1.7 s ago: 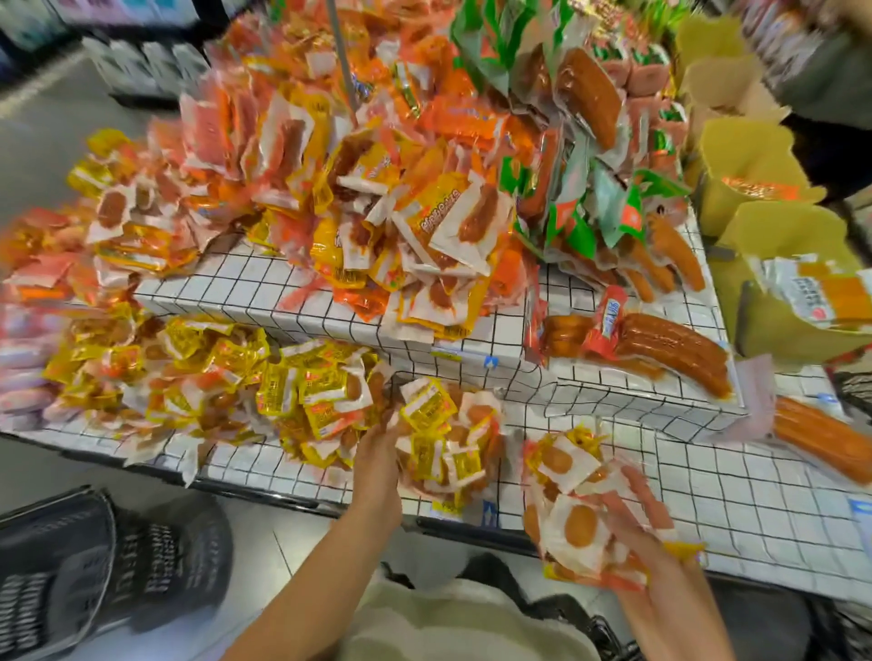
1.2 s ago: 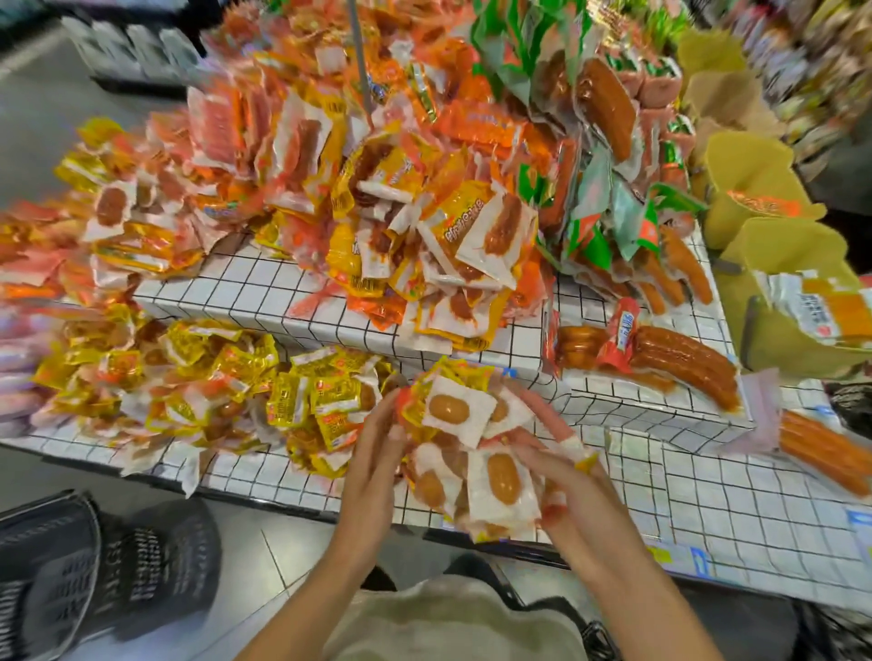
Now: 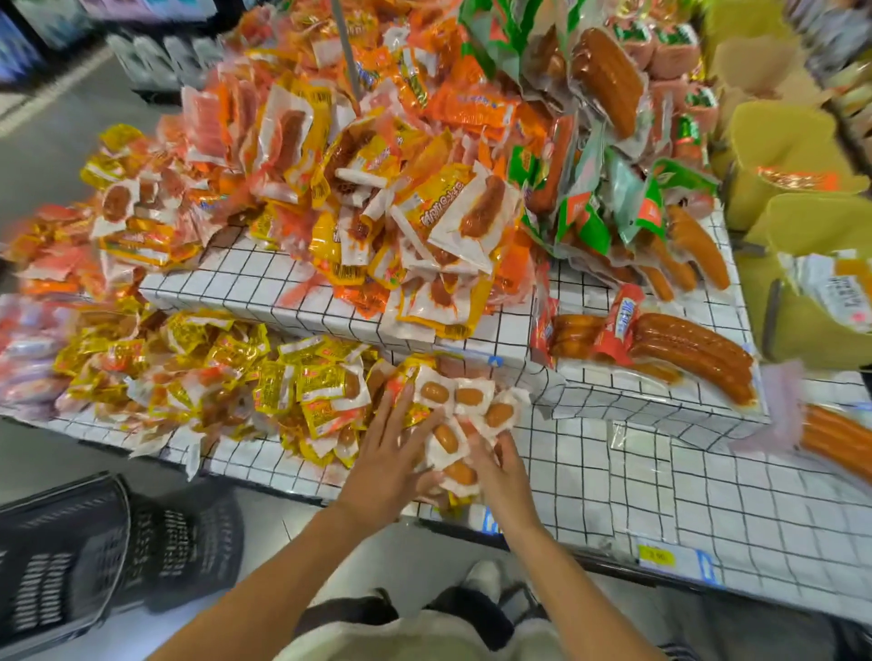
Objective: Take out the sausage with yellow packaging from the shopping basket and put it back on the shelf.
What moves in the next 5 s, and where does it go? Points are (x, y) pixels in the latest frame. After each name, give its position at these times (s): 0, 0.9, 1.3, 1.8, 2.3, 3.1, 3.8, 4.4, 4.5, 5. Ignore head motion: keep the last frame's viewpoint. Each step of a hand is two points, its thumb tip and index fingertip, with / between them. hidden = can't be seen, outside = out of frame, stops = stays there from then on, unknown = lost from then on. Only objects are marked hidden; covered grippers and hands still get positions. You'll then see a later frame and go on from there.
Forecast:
left hand: (443, 469)/(438, 410) outside/(333, 660) outside outside outside outside outside outside outside outside
right hand: (472, 434)/(473, 421) outside outside outside outside outside outside outside outside outside

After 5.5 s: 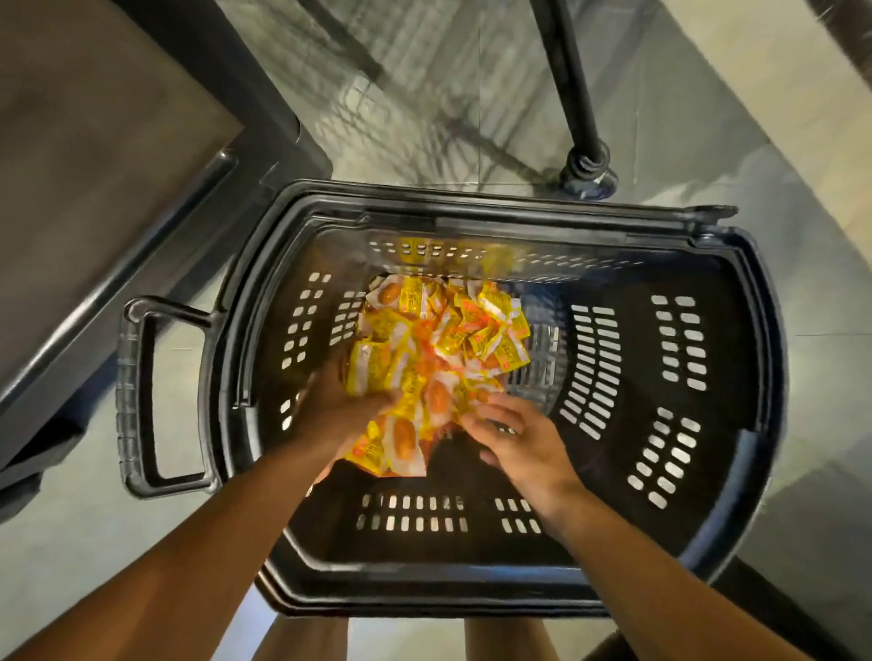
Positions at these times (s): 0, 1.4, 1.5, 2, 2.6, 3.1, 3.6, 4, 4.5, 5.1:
bunch of yellow sausage packets: (392, 406) (364, 402) (365, 408) (352, 449) hidden hidden hidden hidden hidden hidden
bunch of yellow sausage packets: hidden (490, 428) (496, 429) (517, 445) hidden hidden hidden hidden hidden hidden
left hand: (403, 393)/(370, 342) (374, 391)/(340, 331) (374, 399)/(342, 339) (363, 449)/(324, 377) unknown
right hand: (462, 421)/(478, 399) (493, 435)/(495, 424) (501, 435)/(503, 432) (528, 467)/(523, 449) unknown

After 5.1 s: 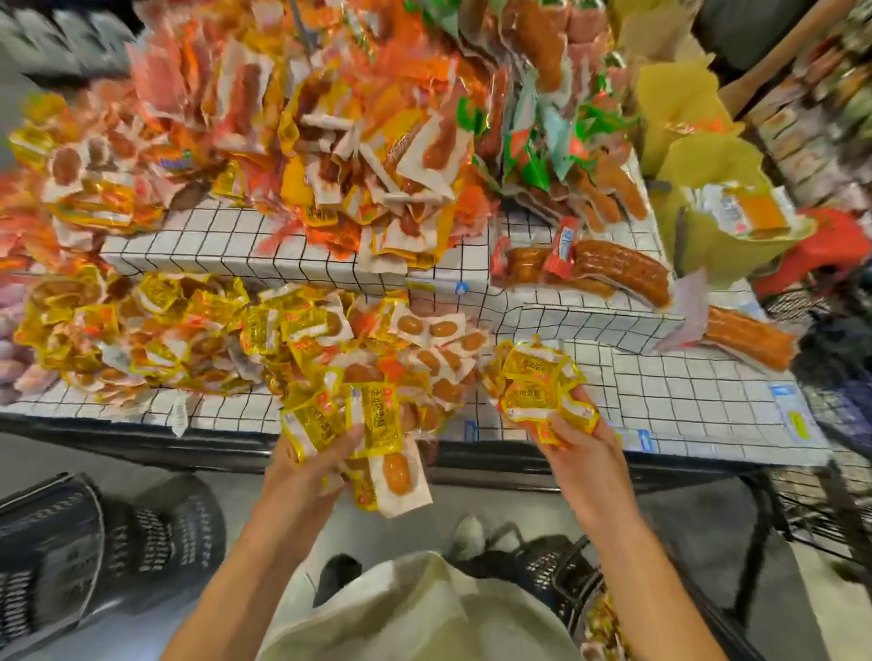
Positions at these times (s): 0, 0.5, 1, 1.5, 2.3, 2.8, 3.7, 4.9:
bunch of yellow sausage packets: (357, 429) (412, 380) (496, 382) (520, 362) (515, 371) (515, 371) (515, 371) hidden
bunch of yellow sausage packets: (537, 388) (517, 378) (551, 363) hidden hidden hidden hidden hidden
left hand: (358, 437)/(350, 403) (430, 376)/(408, 351) (511, 368)/(478, 349) (506, 334)/(490, 298) (488, 381)/(492, 352) (429, 506)/(449, 472) outside outside/(618, 649)
right hand: (549, 419)/(553, 385) (520, 419)/(532, 391) (574, 361)/(553, 348) (564, 345)/(565, 333) (548, 401)/(570, 377) (492, 593)/(524, 556) outside outside

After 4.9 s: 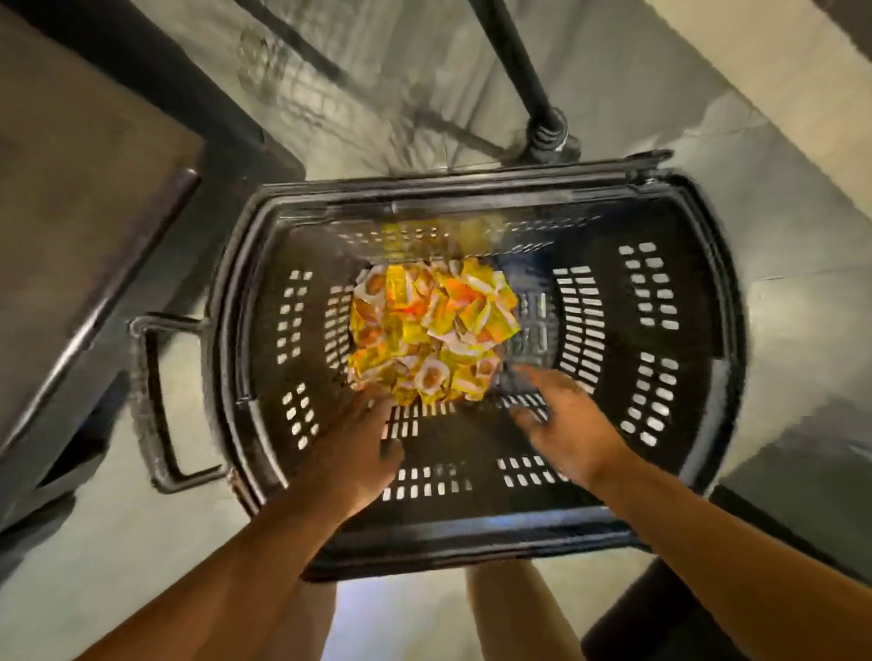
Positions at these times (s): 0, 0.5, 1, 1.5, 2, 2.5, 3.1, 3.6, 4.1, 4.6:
bunch of yellow sausage packets: (477, 307) (455, 292) (466, 299) (450, 351) (406, 380) (404, 375) (410, 363) (389, 367) hidden hidden
bunch of yellow sausage packets: hidden hidden hidden hidden (463, 355) (458, 351) (461, 372) (540, 389) hidden hidden
left hand: (398, 437)/(398, 392) (409, 397)/(408, 360) (411, 399)/(414, 373) (416, 322)/(439, 352) (419, 378)/(380, 348) (413, 369)/(351, 333) (416, 372)/(394, 341) (393, 379)/(375, 336) unknown
right hand: (513, 413)/(502, 378) (428, 316)/(485, 268) (490, 315)/(491, 297) (433, 392)/(435, 346) (412, 463)/(413, 385) (441, 383)/(473, 322) (453, 368)/(462, 348) (539, 398)/(577, 358) unknown

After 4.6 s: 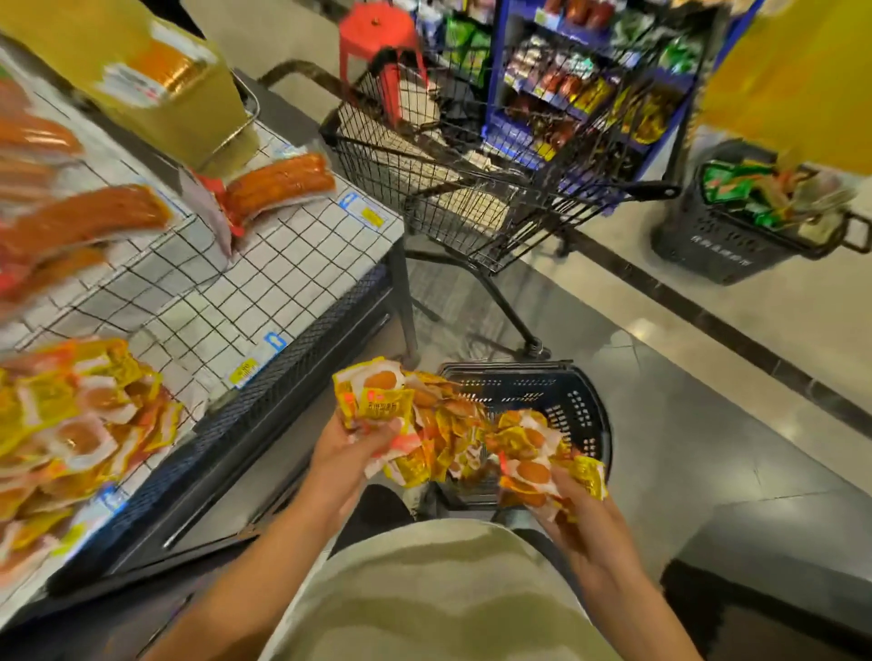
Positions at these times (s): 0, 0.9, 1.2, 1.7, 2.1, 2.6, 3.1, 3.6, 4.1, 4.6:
bunch of yellow sausage packets: (406, 423) outside outside outside outside outside outside outside stops
bunch of yellow sausage packets: (542, 463) (280, 525) (158, 565) (22, 441) (58, 402) (88, 401) (87, 397) (99, 393) stops
left hand: (402, 429)/(391, 400) outside outside outside outside outside outside outside outside outside
right hand: (547, 471)/(544, 460) (251, 570)/(242, 534) (75, 639)/(98, 581) outside outside (10, 406)/(6, 351) outside (15, 460)/outside outside/(152, 623) outside/(383, 660)

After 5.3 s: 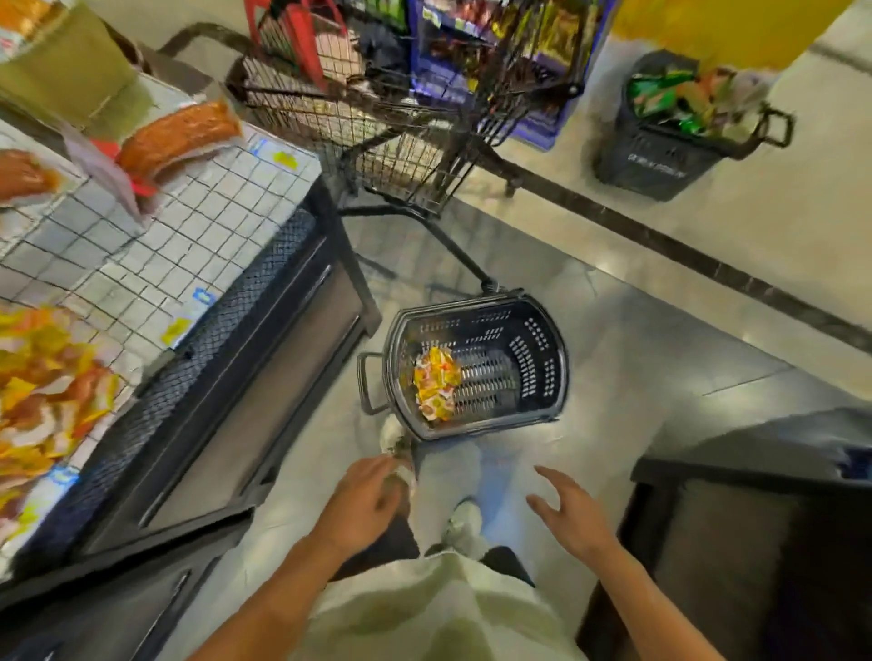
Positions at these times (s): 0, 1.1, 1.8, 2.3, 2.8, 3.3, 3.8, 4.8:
bunch of yellow sausage packets: (435, 403) (435, 403) (435, 403) (447, 393) (440, 402) (438, 373) (425, 310) outside
bunch of yellow sausage packets: (436, 371) (436, 371) (434, 368) (491, 389) (487, 392) (491, 377) (526, 318) (224, 393)
left hand: (394, 494)/(399, 463) (436, 384)/(439, 373) (439, 394)/(435, 388) (450, 406)/(432, 376) (443, 404)/(435, 396) (444, 375)/(436, 358) (434, 313)/(417, 285) outside
right hand: (530, 501)/(539, 473) (454, 396)/(456, 388) (436, 375)/(448, 356) (496, 393)/(504, 384) (489, 400)/(499, 390) (493, 383)/(504, 368) (531, 332)/(544, 311) (240, 415)/(250, 384)

